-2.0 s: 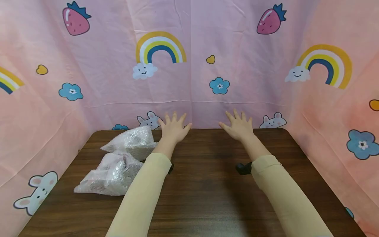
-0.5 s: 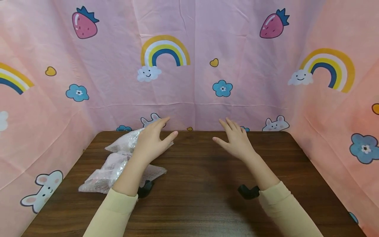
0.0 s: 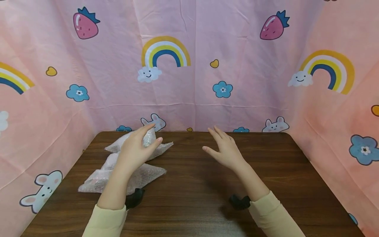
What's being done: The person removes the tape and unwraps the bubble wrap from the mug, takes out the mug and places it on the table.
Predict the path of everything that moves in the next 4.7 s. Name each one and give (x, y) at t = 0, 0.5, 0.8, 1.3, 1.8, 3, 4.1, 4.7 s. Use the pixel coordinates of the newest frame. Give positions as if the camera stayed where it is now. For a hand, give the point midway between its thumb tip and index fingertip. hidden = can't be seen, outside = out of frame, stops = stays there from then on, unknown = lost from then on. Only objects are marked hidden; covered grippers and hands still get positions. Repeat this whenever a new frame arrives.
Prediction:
left hand: (153, 131) (134, 138) (126, 141) (113, 149) (107, 152) (104, 161) (104, 168) (106, 168)
right hand: (199, 137) (187, 146) (179, 150) (166, 160) (152, 168) (137, 175) (131, 172) (127, 170)

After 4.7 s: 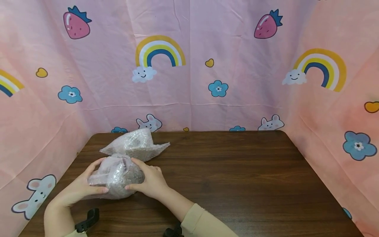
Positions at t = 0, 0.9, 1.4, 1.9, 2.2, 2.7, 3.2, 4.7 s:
bubble wrap sheet: (117, 176) (121, 176) (123, 175) (129, 173) (134, 171) (144, 166) (159, 163) (199, 156)
left hand: (101, 171) (106, 170) (107, 169) (114, 166) (119, 165) (130, 161) (144, 159) (186, 151)
right hand: (122, 172) (125, 170) (127, 169) (134, 166) (138, 164) (149, 161) (163, 159) (202, 152)

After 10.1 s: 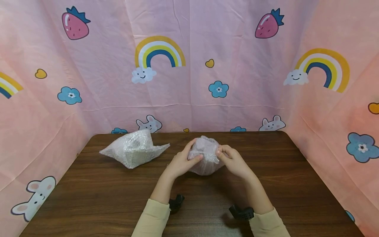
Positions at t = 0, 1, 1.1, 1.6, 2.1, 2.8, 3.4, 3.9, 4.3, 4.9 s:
bubble wrap sheet: (205, 156) (203, 155) (202, 155) (199, 153) (198, 153) (197, 154) (200, 152) stops
left hand: (193, 147) (185, 143) (184, 142) (173, 139) (168, 140) (164, 148) (189, 151) stops
right hand: (210, 154) (209, 150) (208, 151) (207, 151) (207, 152) (213, 147) (214, 145) (212, 144) (212, 142) (212, 138)

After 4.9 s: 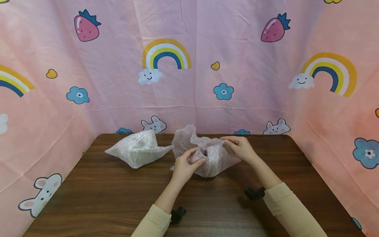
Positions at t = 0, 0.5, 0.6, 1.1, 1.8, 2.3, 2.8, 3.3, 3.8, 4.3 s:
right hand: (216, 140) (217, 137) (217, 136) (220, 134) (224, 138) (223, 144) (222, 148) (220, 151) (220, 150) (223, 147)

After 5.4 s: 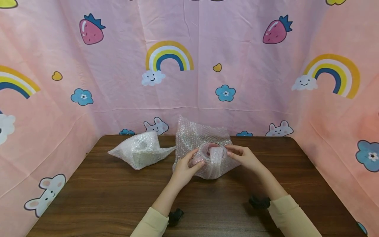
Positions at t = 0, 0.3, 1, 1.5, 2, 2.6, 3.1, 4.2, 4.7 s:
bubble wrap sheet: (206, 150) (206, 150) (206, 150) (206, 151) (206, 151) (208, 153) (210, 156) (212, 166) (214, 173)
left hand: (196, 155) (196, 156) (195, 155) (193, 156) (189, 158) (186, 163) (183, 163) (180, 170) (183, 178)
right hand: (220, 150) (220, 153) (221, 155) (224, 156) (229, 160) (233, 165) (240, 165) (238, 175) (237, 184)

